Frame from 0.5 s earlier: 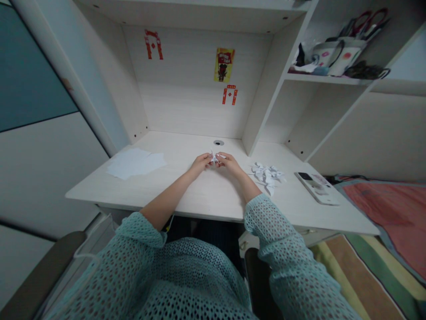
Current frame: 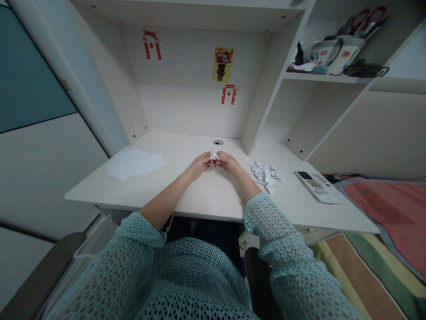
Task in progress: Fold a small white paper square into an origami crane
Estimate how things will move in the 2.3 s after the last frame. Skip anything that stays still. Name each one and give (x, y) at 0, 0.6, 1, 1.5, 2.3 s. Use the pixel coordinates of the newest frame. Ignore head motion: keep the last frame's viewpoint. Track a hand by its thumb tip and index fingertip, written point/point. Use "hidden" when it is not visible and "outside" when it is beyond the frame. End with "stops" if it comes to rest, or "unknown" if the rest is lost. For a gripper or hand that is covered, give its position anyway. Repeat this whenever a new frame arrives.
left hand: (213, 155)/(214, 158) (211, 154)/(210, 159) (207, 149)/(211, 157) (215, 158)/(210, 148) (216, 159)/(214, 155)

